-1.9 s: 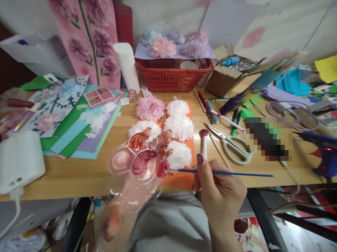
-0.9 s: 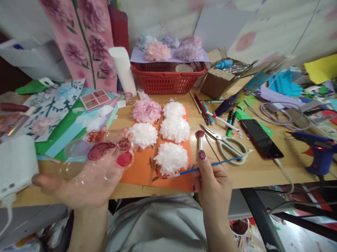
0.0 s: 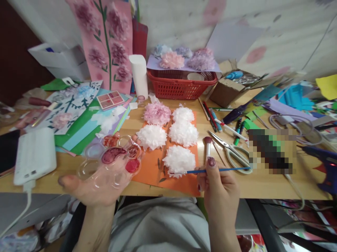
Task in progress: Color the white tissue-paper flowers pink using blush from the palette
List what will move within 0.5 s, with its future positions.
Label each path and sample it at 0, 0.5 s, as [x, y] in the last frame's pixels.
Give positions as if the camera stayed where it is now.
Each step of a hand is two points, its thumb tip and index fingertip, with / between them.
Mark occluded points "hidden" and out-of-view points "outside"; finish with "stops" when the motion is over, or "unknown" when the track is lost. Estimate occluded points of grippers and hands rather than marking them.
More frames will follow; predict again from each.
clear flower-shaped plastic palette: [110, 162] [137, 168]
left hand: [66, 171]/[102, 152] [97, 182]/[122, 157]
right hand: [206, 158]/[203, 185] [204, 164]/[194, 180]

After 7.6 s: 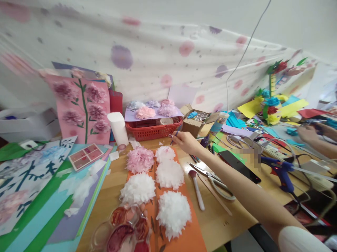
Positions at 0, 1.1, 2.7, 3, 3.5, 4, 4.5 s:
clear flower-shaped plastic palette: hidden hidden hidden hidden hidden [85, 248] [103, 236]
thin blue paintbrush: [174, 138] [174, 137] [176, 139] [178, 140] [180, 141] [189, 158] [206, 184]
right hand: [171, 136]/[172, 143] [169, 137]/[171, 145] [169, 138]/[170, 147] [168, 142]/[171, 151] [173, 139]/[171, 136] [194, 146]/[189, 156] [218, 175]/[198, 181]

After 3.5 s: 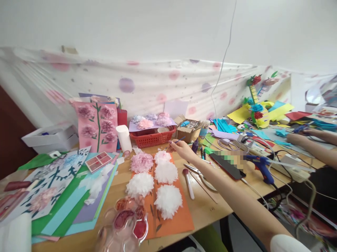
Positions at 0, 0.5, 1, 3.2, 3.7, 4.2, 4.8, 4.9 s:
clear flower-shaped plastic palette: hidden [102, 222] [115, 216] [110, 219] [110, 219] [110, 219] [110, 219] [102, 218]
thin blue paintbrush: [173, 144] [176, 153] [182, 165] [216, 173] [214, 173] [213, 182] [207, 186] [206, 197]
right hand: [167, 143]/[166, 141] [178, 144]/[176, 152] [186, 156]/[179, 166] [228, 168]/[226, 182] [204, 169]/[197, 171] [199, 177]/[198, 175] [198, 183]/[193, 182] [194, 189]/[187, 190]

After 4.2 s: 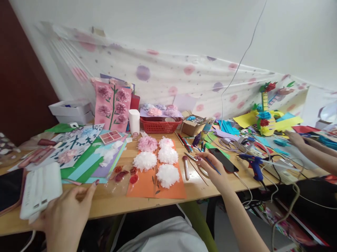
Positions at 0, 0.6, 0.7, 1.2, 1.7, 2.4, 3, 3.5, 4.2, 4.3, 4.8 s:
clear flower-shaped plastic palette: [120, 178] [120, 178] [115, 175] [159, 166] [158, 164] [159, 160] [156, 155] [157, 156] [159, 154] stops
thin blue paintbrush: [209, 163] [203, 168] [201, 173] [186, 170] [181, 163] [193, 152] [181, 155] [183, 149] [184, 147] [184, 149] [187, 148]
left hand: [98, 185]/[88, 193] [103, 179]/[98, 184] [103, 174]/[96, 178] [147, 157]/[142, 162] [141, 156]/[154, 148] [134, 155]/[146, 151] [142, 154]/[151, 145] [142, 155]/[150, 143] [145, 152]/[154, 143] [145, 152]/[153, 144] [146, 154]/[155, 143]
right hand: [198, 157]/[197, 158] [196, 164]/[191, 164] [192, 166]/[185, 167] [178, 171]/[178, 156] [173, 166]/[174, 150] [216, 154]/[196, 163] [202, 151]/[181, 158] [192, 145]/[177, 152] [193, 146]/[178, 152] stops

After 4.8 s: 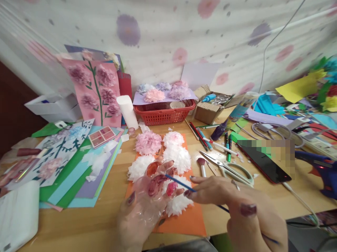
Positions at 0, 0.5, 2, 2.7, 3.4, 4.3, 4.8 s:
clear flower-shaped plastic palette: [153, 191] [152, 191] [152, 194] [154, 197] [152, 195] [146, 196] [144, 197]
thin blue paintbrush: [213, 202] [206, 203] [198, 208] [217, 215] [210, 216] [202, 198] [201, 207]
left hand: [129, 188]/[144, 165] [129, 187]/[146, 170] [126, 185]/[143, 175] [130, 186]/[150, 175] [127, 192]/[146, 180] [127, 194]/[146, 183] [123, 195]/[135, 186]
right hand: [240, 212]/[192, 210] [234, 214]/[193, 212] [224, 217]/[189, 213] [225, 218]/[193, 220] [233, 224]/[194, 225] [190, 196]/[192, 198] [196, 205]/[189, 210]

